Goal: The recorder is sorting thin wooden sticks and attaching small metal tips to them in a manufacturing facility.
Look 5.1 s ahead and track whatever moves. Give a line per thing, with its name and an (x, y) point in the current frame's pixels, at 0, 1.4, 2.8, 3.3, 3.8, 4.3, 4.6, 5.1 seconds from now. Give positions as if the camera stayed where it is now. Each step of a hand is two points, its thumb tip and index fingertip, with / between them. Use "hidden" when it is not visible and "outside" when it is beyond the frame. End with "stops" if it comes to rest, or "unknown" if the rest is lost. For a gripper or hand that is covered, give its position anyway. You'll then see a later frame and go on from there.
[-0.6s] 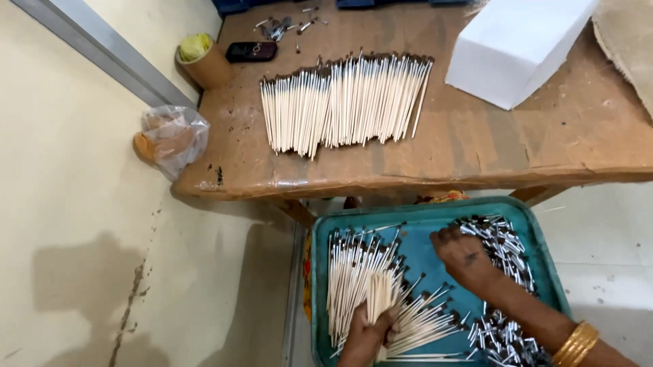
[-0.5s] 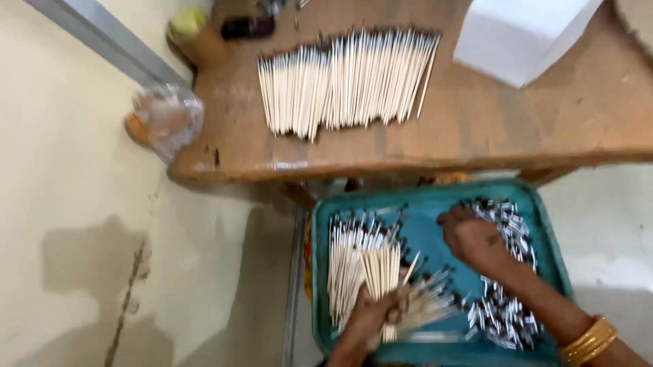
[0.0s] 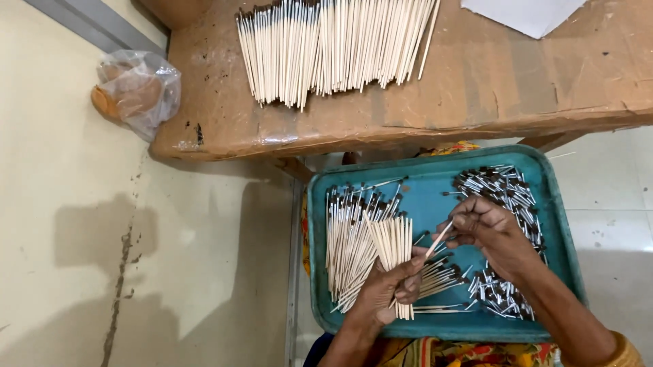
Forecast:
bundle of plain wooden sticks: (395, 255) (391, 260) (402, 269) (384, 258) (387, 253) (401, 260) (421, 283) (373, 259)
thin wooden stick: hidden hidden hidden (406, 246) (419, 240) (442, 255) (435, 259) (425, 266)
small metal brush tip: hidden hidden hidden hidden hidden (455, 240) (448, 236) (436, 231)
left hand: (417, 261)/(424, 254) (420, 269)/(422, 262) (401, 285)/(404, 266) (407, 266)/(407, 264) (411, 258)/(416, 245) (427, 269)/(435, 259) (413, 294)/(423, 267) (389, 263)/(390, 262)
right hand: (462, 215)/(453, 217) (453, 229)/(451, 234) (475, 232)/(458, 217) (466, 216)/(459, 207) (460, 206)/(461, 201) (467, 223)/(466, 227) (447, 237)/(447, 244) (463, 195)/(463, 188)

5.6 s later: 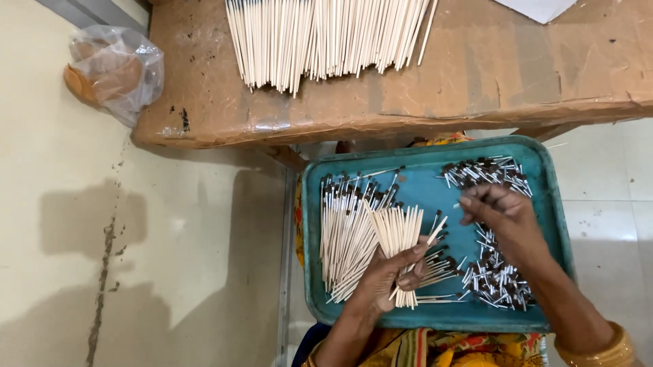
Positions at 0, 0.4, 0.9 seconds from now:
bundle of plain wooden sticks: (399, 243) (399, 244) (373, 255)
thin wooden stick: (435, 232) (438, 241) (416, 251)
small metal brush tip: (458, 204) (450, 229) hidden
left hand: (419, 249)/(428, 242) (427, 257)/(430, 251) (384, 265)/(385, 259)
right hand: (469, 201)/(465, 199) (458, 219)/(454, 225) (447, 186)/(444, 172)

